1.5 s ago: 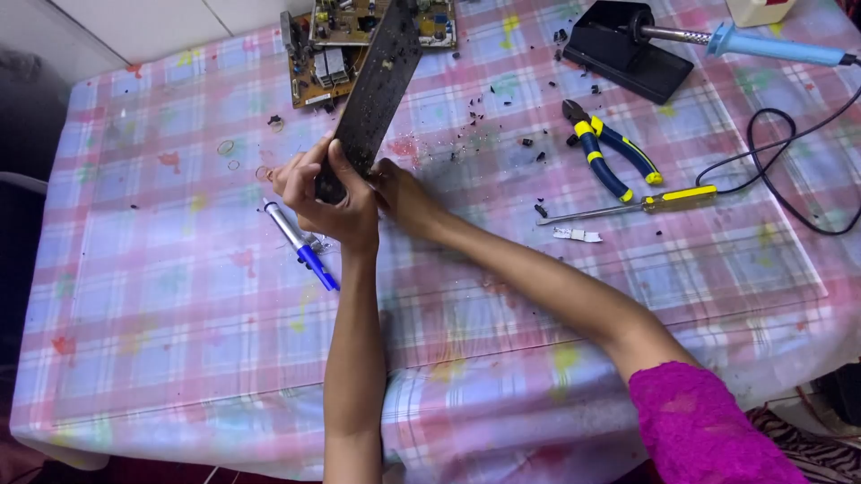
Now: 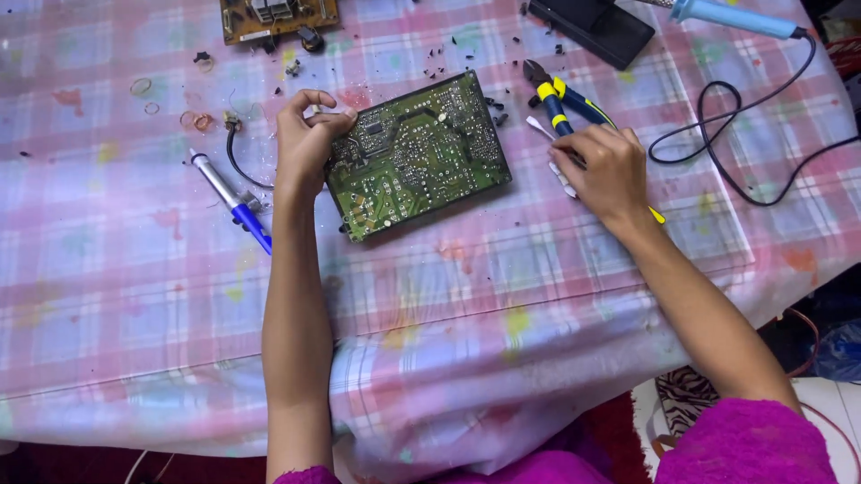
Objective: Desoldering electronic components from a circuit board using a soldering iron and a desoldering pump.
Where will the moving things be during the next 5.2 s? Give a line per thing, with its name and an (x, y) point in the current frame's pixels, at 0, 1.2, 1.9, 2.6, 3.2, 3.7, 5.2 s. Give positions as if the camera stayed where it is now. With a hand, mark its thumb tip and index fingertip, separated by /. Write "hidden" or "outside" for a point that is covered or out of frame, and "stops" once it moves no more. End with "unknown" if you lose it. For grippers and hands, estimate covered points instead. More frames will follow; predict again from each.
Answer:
green circuit board: (414, 156) (452, 111) (412, 77) (405, 116) (411, 129) (427, 127) (427, 127)
light blue soldering iron: (713, 12) (713, 12) (713, 12) (713, 12) (713, 12) (704, 18) (695, 3)
blue and yellow cutting pliers: (560, 102) (560, 102) (560, 102) (560, 102) (560, 102) (560, 102) (323, 87)
left hand: (354, 113)/(335, 104) (474, 157)/(458, 175) (355, 94)/(344, 114) (341, 79)/(330, 56) (359, 75)/(349, 66) (441, 65)/(435, 47) (339, 112)/(326, 63)
right hand: (551, 151)/(556, 149) (534, 97)/(529, 60) (519, 100)/(534, 53) (632, 55)/(621, 72) (719, 20)/(735, 23) (712, 17)/(717, 11) (692, 4)/outside

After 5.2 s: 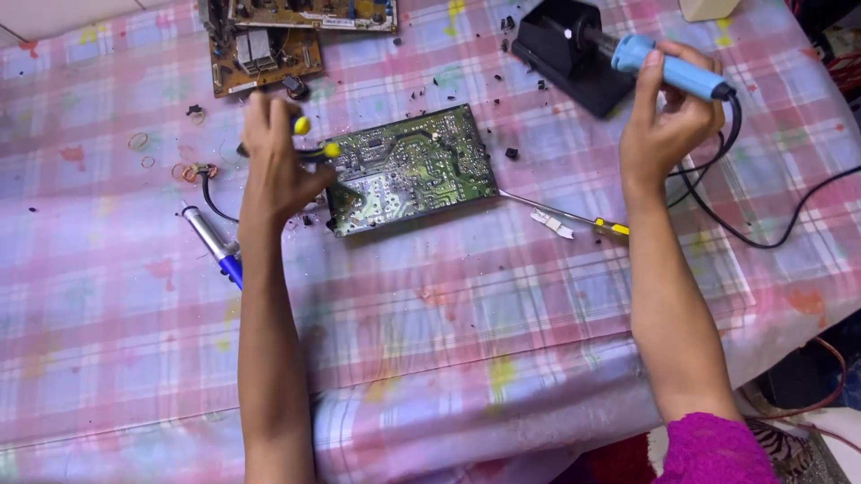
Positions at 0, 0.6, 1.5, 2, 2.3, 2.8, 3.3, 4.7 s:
green circuit board: (409, 169) (409, 169) (417, 166) (417, 182) (415, 184) (415, 183) (414, 186) (401, 194)
light blue soldering iron: (652, 65) (678, 62) (547, 69) (550, 84) (544, 89) (543, 91) (514, 48) (605, 80)
blue and yellow cutting pliers: (299, 144) (266, 161) (260, 167) stops
left hand: (317, 165)/(300, 122) (279, 208)/(306, 165) (412, 194)/(364, 113) (421, 225)/(380, 140) (421, 228)/(387, 150) (421, 227)/(390, 167) (422, 226)/(389, 168) (367, 224)/(318, 178)
right hand: (659, 54)/(657, 48) (722, 53)/(716, 52) (558, 61)/(565, 58) (564, 66)/(567, 74) (556, 72)/(558, 82) (552, 74)/(554, 84) (517, 16)/(532, 44) (612, 63)/(614, 69)

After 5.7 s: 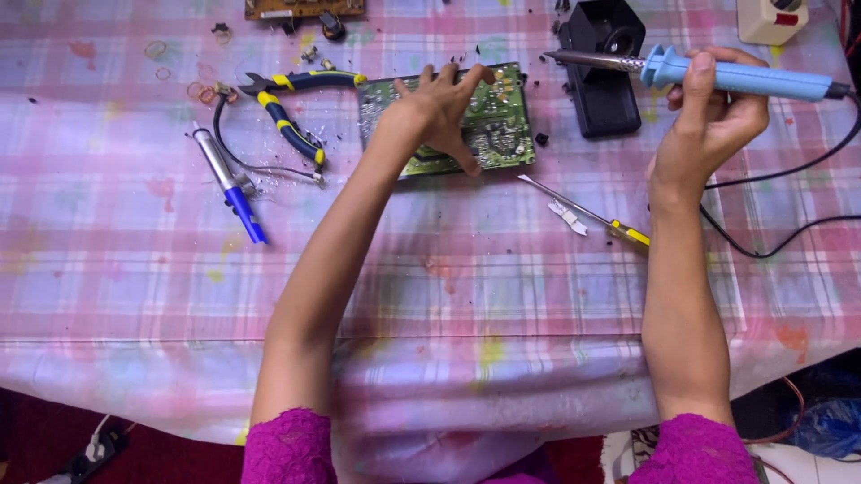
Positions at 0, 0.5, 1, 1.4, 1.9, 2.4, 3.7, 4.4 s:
green circuit board: (445, 124) (457, 108) stops
light blue soldering iron: (700, 73) (652, 83) (516, 102) (556, 102) (546, 108) (547, 104) (546, 111) (545, 112)
blue and silver desoldering pump: (230, 187) (230, 187) (235, 185) (255, 176) (185, 95) (202, 65) (324, 103) (331, 108)
left hand: (479, 179)/(488, 80) (271, 86)/(213, 53) (216, 179)/(246, 159) (227, 176)/(254, 154) (200, 117)/(181, 87) (209, 52)/(211, 42) (348, 110)/(337, 101) (361, 119)/(350, 108)
right hand: (704, 55)/(705, 62) (657, 66)/(663, 75) (510, 87)/(517, 92) (556, 82)/(563, 92) (545, 89)/(548, 92) (545, 89)/(548, 92) (545, 93)/(549, 100) (545, 98)/(547, 102)

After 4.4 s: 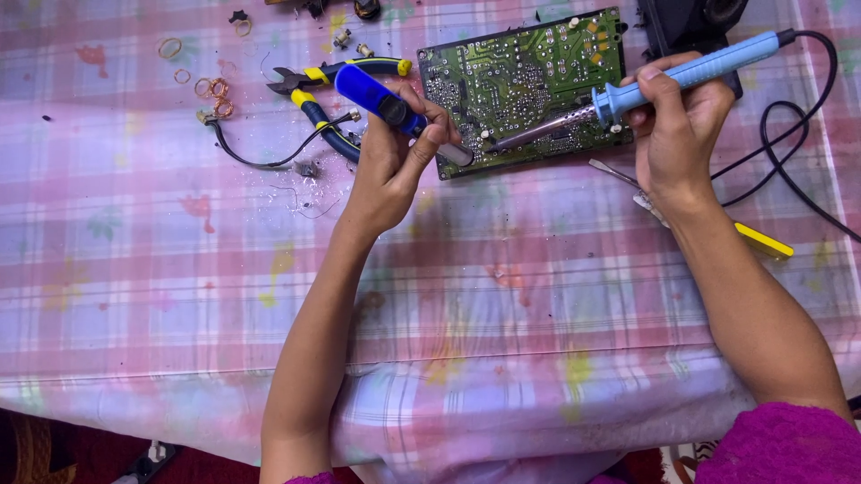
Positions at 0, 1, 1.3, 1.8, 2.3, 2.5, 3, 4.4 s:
light blue soldering iron: (643, 93) (641, 156) (638, 164) (614, 215) (594, 236) (590, 237) (588, 242) (603, 216)
blue and silver desoldering pump: (406, 118) (407, 115) (406, 112) (404, 113) (395, 99) (401, 99) (401, 111) (407, 117)
left hand: (438, 127)/(423, 115) (438, 124)/(426, 112) (435, 121)/(423, 112) (433, 119)/(421, 109) (417, 106)/(382, 52) (424, 112)/(394, 61) (432, 121)/(404, 93) (435, 130)/(409, 103)
right hand: (644, 75)/(646, 79) (645, 151)/(651, 150) (642, 160)/(646, 156) (610, 229)/(612, 215) (602, 261)/(585, 247) (604, 261)/(584, 249) (598, 264)/(585, 257) (604, 236)/(602, 225)

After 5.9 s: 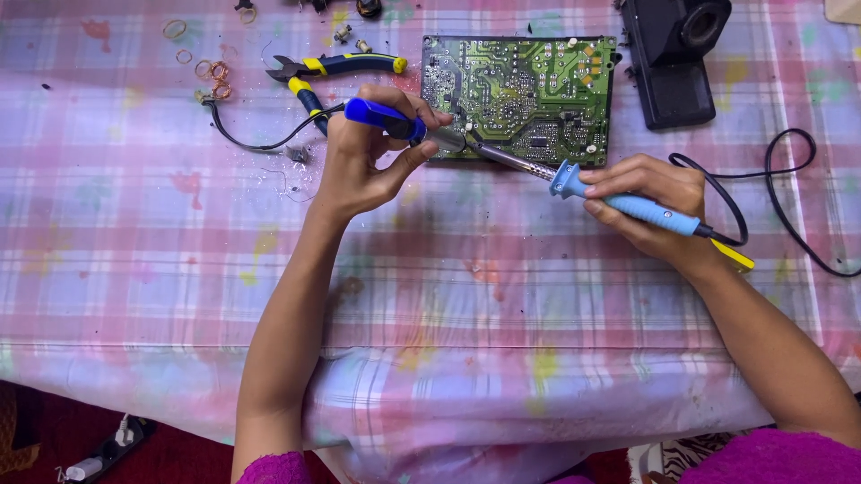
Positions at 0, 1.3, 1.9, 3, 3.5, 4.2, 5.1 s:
light blue soldering iron: (589, 190) (612, 158) (606, 156) (607, 154) (608, 146) (546, 62) (487, 53)
blue and silver desoldering pump: (405, 126) (394, 122) (394, 121) stops
left hand: (436, 141)/(410, 116) (431, 133)/(409, 114) (431, 132)/(406, 115) (430, 131)/(405, 117) (430, 130)/(408, 115) (425, 130)/(403, 114) (423, 127)/(406, 111)
right hand: (585, 201)/(590, 194) (620, 158)/(622, 148) (615, 155)/(616, 146) (615, 155)/(618, 142) (616, 144)/(617, 136) (545, 58)/(547, 45) (467, 33)/(510, 44)

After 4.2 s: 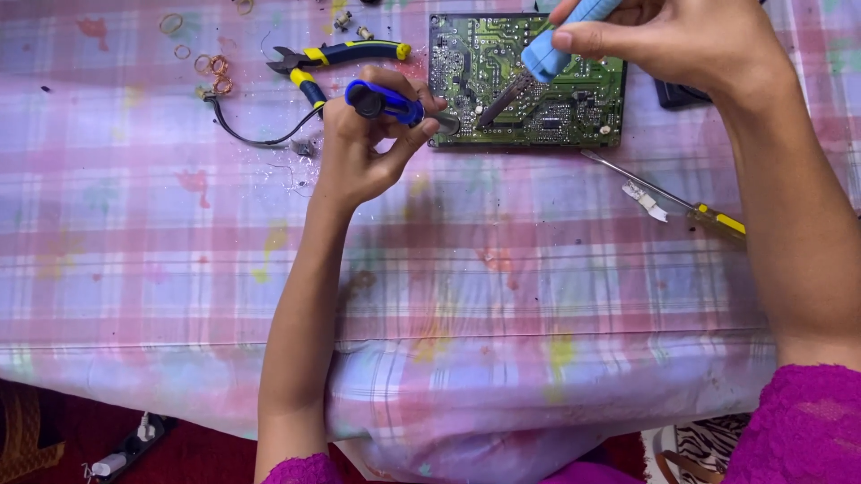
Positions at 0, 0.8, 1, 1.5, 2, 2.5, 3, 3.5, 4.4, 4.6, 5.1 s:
green circuit board: (527, 81) (527, 81) (527, 81) (527, 81) (527, 81) (527, 81) (527, 81) (527, 81) (527, 81) (493, 63) (480, 59)
light blue soldering iron: (558, 42) (496, 35) (503, 37) (591, 45) (631, 116) (627, 118) (637, 117) (622, 123) (743, 79) (709, 51) (595, 98)
blue and silver desoldering pump: (398, 108) (398, 105) (395, 106) (312, 85) (361, 128) (389, 110) (385, 80) (397, 93) (389, 93) (358, 84) (357, 87)
left hand: (435, 119)/(412, 103) (433, 116)/(415, 100) (430, 118)/(412, 101) (334, 70)/(338, 63) (323, 121)/(330, 85) (388, 103)/(349, 100) (408, 96)/(401, 59) (432, 105)/(407, 81) (426, 104)/(403, 84) (395, 88)/(370, 66) (394, 90)/(370, 74)
right hand: (558, 38)/(559, 23) (475, 15)/(520, 24) (482, 23)/(494, 24) (567, 38)/(571, 45) (619, 102)/(620, 102) (620, 105)/(621, 102) (626, 107)/(627, 103) (615, 111)/(618, 110) (742, 52)/(746, 63) (696, 26)/(699, 32) (596, 75)/(602, 84)

